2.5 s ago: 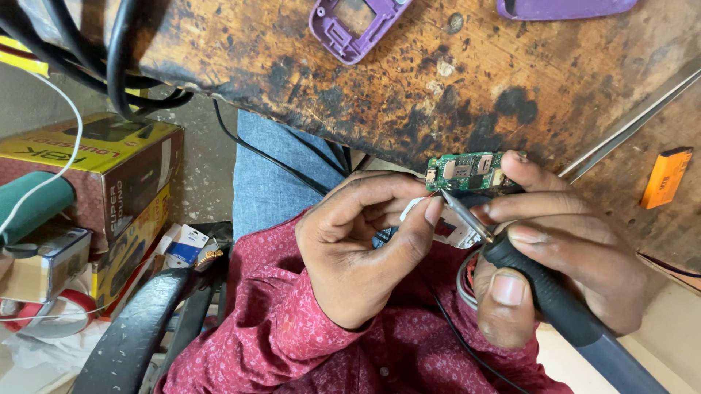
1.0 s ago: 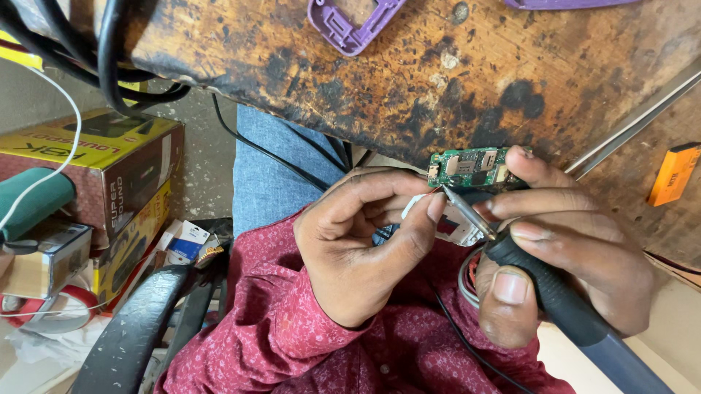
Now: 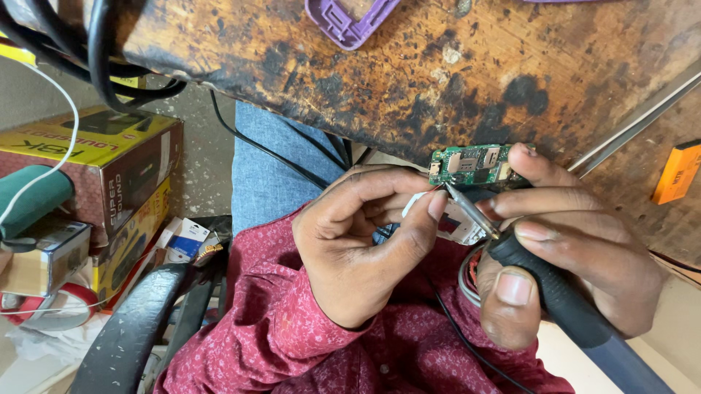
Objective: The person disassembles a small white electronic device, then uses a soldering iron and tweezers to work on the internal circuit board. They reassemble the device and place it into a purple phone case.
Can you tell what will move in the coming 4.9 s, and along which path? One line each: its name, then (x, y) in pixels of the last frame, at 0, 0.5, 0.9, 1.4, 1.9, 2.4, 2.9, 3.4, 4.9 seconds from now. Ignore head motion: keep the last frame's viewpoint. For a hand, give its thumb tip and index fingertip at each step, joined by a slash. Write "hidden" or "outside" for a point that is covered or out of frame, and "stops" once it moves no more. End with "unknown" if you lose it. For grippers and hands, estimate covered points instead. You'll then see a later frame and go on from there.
green circuit board: (474, 165) (476, 165) (476, 163) (476, 164) (475, 164) (476, 164) (477, 164) (485, 165) (494, 147)
soldering iron: (593, 331) (595, 332) (591, 329) (593, 330) (593, 331) (594, 333) (595, 333) (620, 336) outside
long metal tweezers: (651, 108) (651, 108) (651, 108) (651, 108) (651, 108) (651, 108) (651, 108) (651, 108) (641, 76)
left hand: (433, 211)/(424, 182) (433, 212)/(425, 181) (432, 210)/(422, 179) (434, 211)/(425, 181) (434, 210)/(424, 182) (433, 210)/(424, 189) (432, 209)/(425, 189) (429, 206)/(420, 183) (445, 198)/(425, 163)
right hand: (509, 279)/(547, 232) (510, 281)/(556, 234) (509, 276)/(543, 234) (514, 280)/(553, 231) (511, 281)/(558, 231) (513, 279)/(552, 233) (509, 278)/(555, 233) (550, 290)/(569, 244) (647, 138)/outside

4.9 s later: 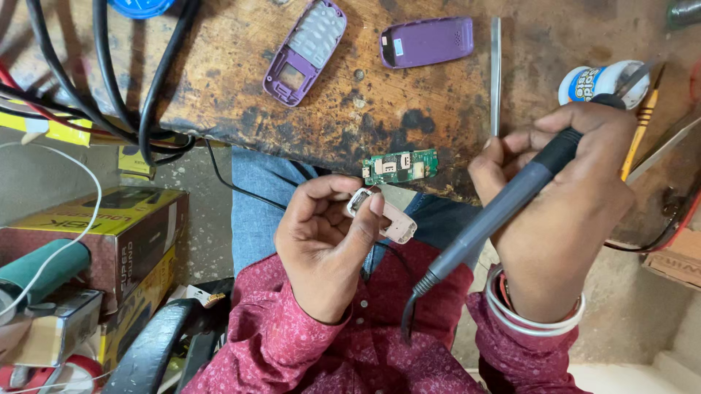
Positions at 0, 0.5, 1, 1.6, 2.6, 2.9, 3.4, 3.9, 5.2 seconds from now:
green circuit board: (400, 166) (406, 179) (396, 186) (421, 205) (459, 234) (469, 237) (475, 236) (467, 235) (475, 239)
white plastic phone frame: (384, 217) (391, 226) (388, 237) (414, 262) (445, 296) (454, 297) (457, 301) (451, 299) (443, 305)
soldering iron: (531, 178) (560, 194) (601, 298) (575, 341) (615, 351) (605, 344) (580, 344) (593, 354) (595, 355)
long metal tweezers: (495, 109) (509, 116) (561, 282) (526, 298) (565, 323) (566, 324) (558, 317) (545, 316) (554, 321)
left hand: (375, 207)/(355, 184) (367, 202)/(368, 193) (358, 208)/(359, 200) (373, 229)/(372, 221) (402, 256)/(400, 246) (411, 261)/(411, 249) (413, 261)/(412, 248) (406, 254)/(406, 242) (404, 253)/(416, 243)
right hand: (488, 145)/(551, 133) (512, 165)/(591, 149) (515, 271)/(637, 246) (521, 305)/(566, 299) (583, 333)/(564, 302) (583, 312)/(581, 308) (558, 296)/(586, 308) (547, 311)/(574, 304) (542, 327)/(539, 284)

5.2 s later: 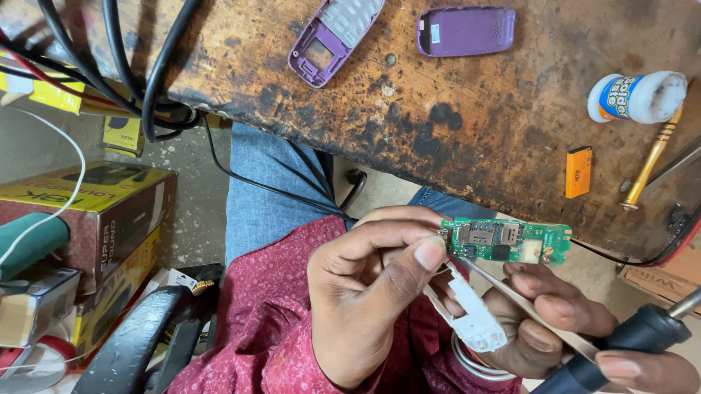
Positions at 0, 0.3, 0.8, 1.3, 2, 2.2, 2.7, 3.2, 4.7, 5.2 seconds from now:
green circuit board: (505, 241) (506, 242) (504, 238) (507, 239) (515, 244) (508, 241) (497, 227) (500, 233) (423, 186) (411, 183)
white plastic phone frame: (466, 308) (463, 309) (458, 303) (463, 301) (469, 305) (463, 303) (453, 290) (459, 295) (395, 237) (399, 229)
soldering iron: (597, 364) (590, 366) (594, 368) (586, 370) (588, 373) (582, 371) (583, 366) (578, 368) (550, 221) (494, 307)
long metal tweezers: (553, 327) (552, 323) (548, 327) (574, 335) (579, 334) (570, 330) (546, 324) (521, 333) (535, 118) (500, 95)
left hand: (427, 251)/(439, 240) (429, 250)/(437, 238) (425, 248)/(435, 237) (430, 253)/(439, 242) (442, 258)/(445, 242) (435, 256)/(438, 241) (425, 242)/(428, 228) (427, 248)/(431, 235) (369, 204)/(378, 193) (362, 202)/(367, 189)
right hand: (544, 333)/(545, 291) (608, 347)/(523, 292) (541, 343)/(542, 302) (592, 310)/(565, 289) (548, 317)/(566, 296) (594, 304)/(553, 282) (553, 303)/(582, 305) (506, 334)/(543, 319) (557, 174)/(614, 168) (461, 275)/(492, 227)

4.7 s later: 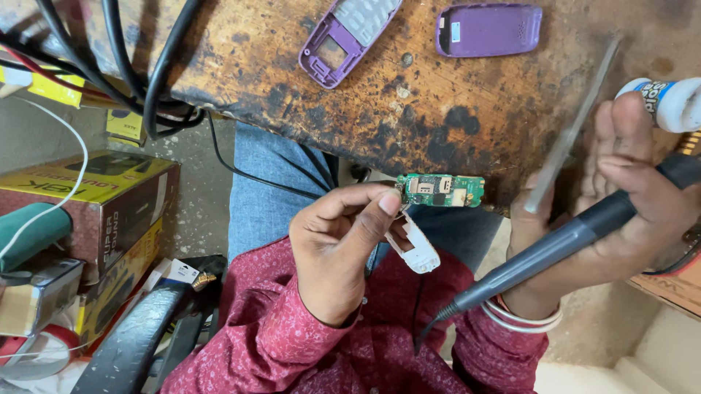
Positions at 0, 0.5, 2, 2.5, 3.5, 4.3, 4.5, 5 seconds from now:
green circuit board: (441, 190) (429, 186) (420, 187) (420, 186) stops
white plastic phone frame: (411, 242) (414, 233) (388, 241) (389, 240) stops
soldering iron: (577, 233) (518, 325) (522, 301) (521, 299) (517, 295) stops
long metal tweezers: (572, 126) (539, 97) stops
left hand: (384, 206)/(394, 195) (378, 204)/(383, 191) (389, 221)/(359, 200) (387, 219)/(350, 186) (388, 216)/(349, 179) stops
right hand: (588, 185)/(653, 181) (481, 287)/(520, 241) (448, 256)/(473, 221) (446, 259)/(471, 223) (445, 248)/(471, 215) stops

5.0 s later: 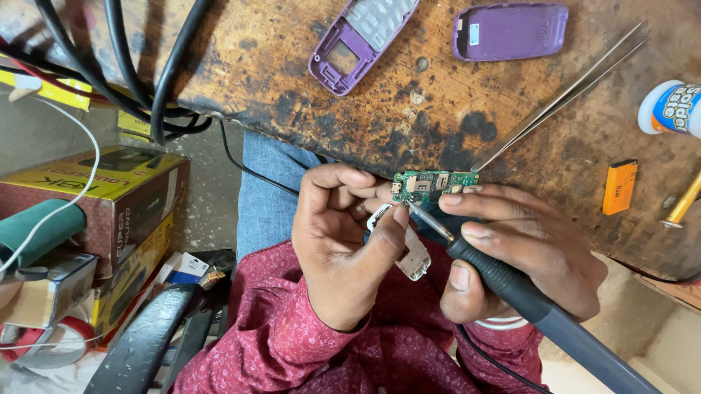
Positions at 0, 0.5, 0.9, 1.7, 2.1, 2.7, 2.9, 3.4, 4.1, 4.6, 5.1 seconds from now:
green circuit board: (436, 186) (435, 184) (435, 184) (435, 183) (435, 183) (436, 183) (436, 183) (437, 182) (442, 188) (459, 252) (289, 317)
white plastic phone frame: (403, 242) (403, 241) (403, 241) (403, 241) (402, 240) (403, 240) (403, 239) (403, 238) (400, 233) (413, 291) (267, 361)
soldering iron: (537, 308) (538, 308) (535, 308) (539, 308) (536, 307) (536, 305) (534, 304) (540, 305) (565, 318) (599, 347) outside
left hand: (398, 215)/(364, 180) (399, 214)/(364, 179) (398, 213)/(365, 179) (398, 213)/(364, 178) (398, 213)/(364, 178) (398, 212)/(364, 177) (398, 212)/(364, 177) (398, 211)/(364, 176) (396, 223)/(377, 183) (409, 277)/(412, 232) (253, 347)/(226, 314)
right hand: (463, 257)/(485, 221) (467, 258)/(488, 224) (463, 255)/(485, 219) (465, 255)/(489, 222) (464, 257)/(487, 220) (463, 254)/(484, 220) (461, 252)/(482, 218) (469, 255)/(491, 220) (493, 278)/(520, 232) (558, 290)/(646, 257) (602, 334)/outside

